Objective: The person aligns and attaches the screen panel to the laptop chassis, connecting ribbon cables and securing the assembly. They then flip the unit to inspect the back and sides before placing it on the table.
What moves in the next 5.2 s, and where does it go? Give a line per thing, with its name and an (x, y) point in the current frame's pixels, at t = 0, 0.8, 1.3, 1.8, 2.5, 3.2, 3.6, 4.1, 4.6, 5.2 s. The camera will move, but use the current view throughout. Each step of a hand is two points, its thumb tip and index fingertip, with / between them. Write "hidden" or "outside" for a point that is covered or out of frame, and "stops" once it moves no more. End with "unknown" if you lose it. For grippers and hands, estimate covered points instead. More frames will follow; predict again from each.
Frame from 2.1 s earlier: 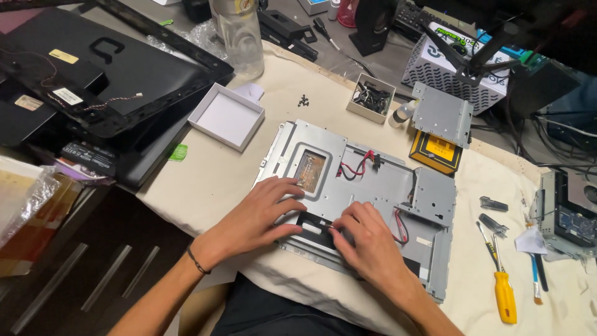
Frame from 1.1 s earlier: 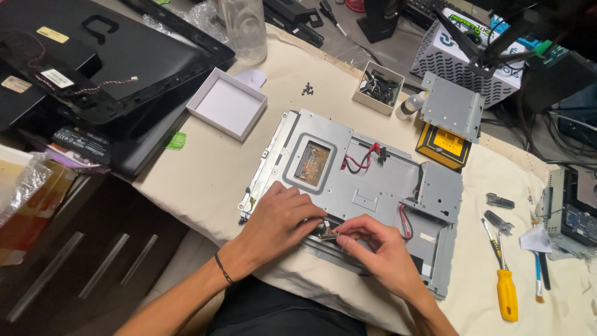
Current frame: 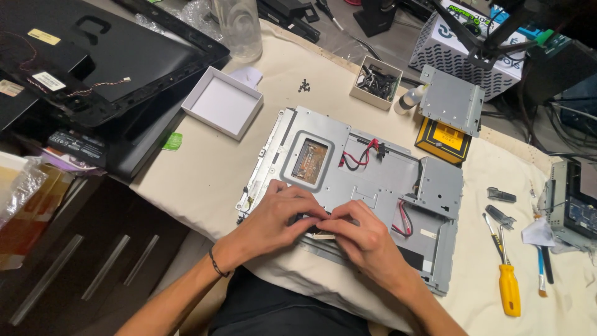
ribbon cable with silver connector: (319, 230) (314, 217) (312, 215) (306, 211) (316, 219) stops
left hand: (318, 221)/(326, 220) (318, 241)/(299, 216) (319, 245)/(301, 213) (310, 242)/(304, 218) (313, 242)/(301, 220) (312, 239)/(299, 215) (310, 238)/(294, 214) (308, 238)/(296, 215) (308, 238)/(299, 216) (309, 239)/(301, 215)
right hand: (337, 227)/(319, 224) (326, 219)/(322, 223) (322, 209)/(326, 215) (316, 209)/(320, 211) (323, 256)/(326, 216) (322, 253)/(322, 221) stops

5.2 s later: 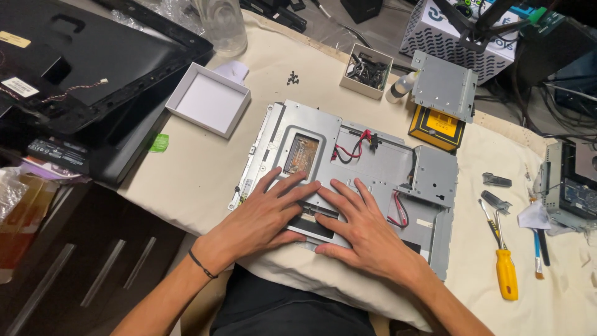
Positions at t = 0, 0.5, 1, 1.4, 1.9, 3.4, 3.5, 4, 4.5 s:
red and black cable with plug: (399, 210) (399, 210) (399, 210) (399, 210) (399, 210) (412, 218) (414, 217) (410, 214) (423, 225)
left hand: (304, 237)/(295, 213) (304, 235)/(293, 216) (306, 237)/(300, 207) (300, 240)/(296, 211) (308, 241)/(292, 218) (400, 234)/(387, 225) (400, 230)/(387, 226) (403, 232)/(389, 226) (410, 220)/(402, 225)
right hand: (315, 250)/(316, 220) (316, 248)/(316, 219) (315, 246)/(319, 217) (309, 241)/(317, 220) (316, 250)/(324, 218) (475, 297)/(476, 302) (473, 295)/(472, 301) (460, 287)/(462, 293) (452, 282)/(453, 285)

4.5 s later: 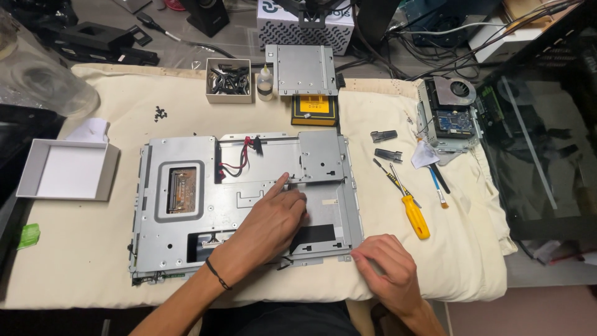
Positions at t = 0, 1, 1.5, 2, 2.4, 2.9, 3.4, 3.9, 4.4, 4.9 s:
red and black cable with plug: (306, 213) hidden hidden (292, 195) (296, 205) (291, 192) (295, 201) (299, 210) (299, 211) (299, 216)
left hand: (302, 211)/(298, 218) (280, 219)/(302, 220) (283, 213)/(304, 207) (314, 233)/(306, 228) (283, 214)/(280, 190) (305, 206)/(283, 184) (302, 209)/(276, 190) (294, 221)/(289, 213) (289, 237)/(293, 228) (291, 240)/(293, 229)
right hand: (353, 254)/(354, 256) (350, 253)/(351, 255) (349, 253)/(352, 255) (349, 250)/(350, 251) (295, 219)/(294, 197) (299, 208)/(295, 204) (295, 223)/(299, 214) (305, 233)/(301, 228) (300, 235)/(296, 229) (299, 236)/(296, 230)

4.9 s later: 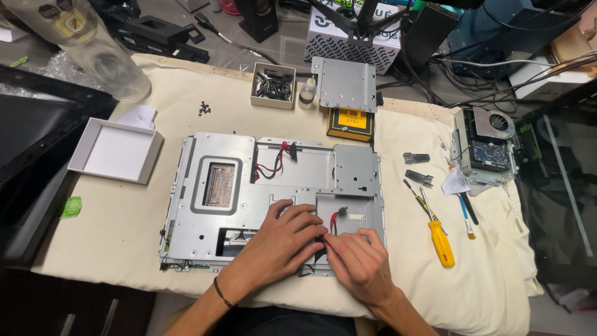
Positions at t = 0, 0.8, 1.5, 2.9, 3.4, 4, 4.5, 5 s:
red and black cable with plug: (334, 222) (334, 222) (325, 215) (331, 208) stops
left hand: (322, 245)/(324, 235) (322, 245)/(323, 236) (280, 231)/(286, 225) (247, 263)/(222, 244) (245, 260)/(229, 248) (248, 262)/(230, 248) (251, 258)/(224, 248) (250, 257)/(231, 237)
right hand: (329, 242)/(327, 236) (329, 243)/(327, 237) (325, 237)/(327, 231) (239, 273)/(242, 244) (242, 269)/(242, 244) (244, 269)/(245, 244) (243, 268)/(242, 245) (246, 238)/(239, 238)

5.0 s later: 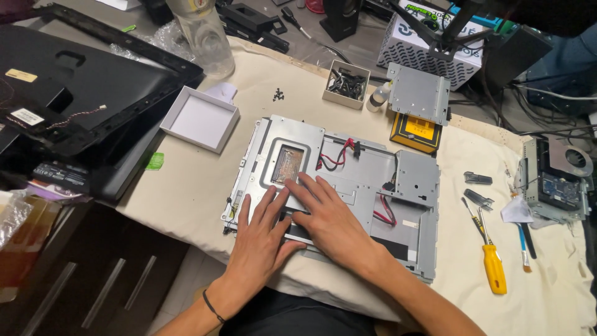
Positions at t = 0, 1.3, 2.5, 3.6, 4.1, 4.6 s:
left hand: (305, 241)/(292, 219) (308, 245)/(297, 221) (306, 245)/(295, 219) (286, 248)/(279, 231) (296, 217)/(264, 157) (281, 213)/(268, 181)
right hand: (304, 222)/(298, 221) (300, 253)/(305, 227) (301, 254)/(310, 224) (420, 230)/(440, 204) (409, 205)/(423, 181) (411, 204)/(437, 194)

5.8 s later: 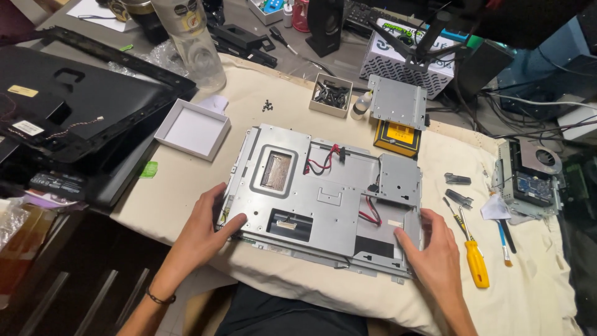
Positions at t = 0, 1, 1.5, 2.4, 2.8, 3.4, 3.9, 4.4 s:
screen panel with silver metal chassis: (323, 200) (325, 200) (324, 200) (324, 203) (322, 199) (373, 176) outside outside
left hand: (242, 217)/(223, 185) (220, 196)/(222, 190) (217, 188)/(224, 190) (229, 181)/(228, 192) (226, 187)/(231, 181) (308, 188)/(326, 147) (560, 208)/(588, 169) (410, 199)/(405, 185)
right hand: (398, 232)/(421, 212) (441, 239)/(443, 243) (423, 239)/(433, 241) (426, 238)/(437, 241) (419, 240)/(428, 232) (365, 273)/(424, 245) outside outside

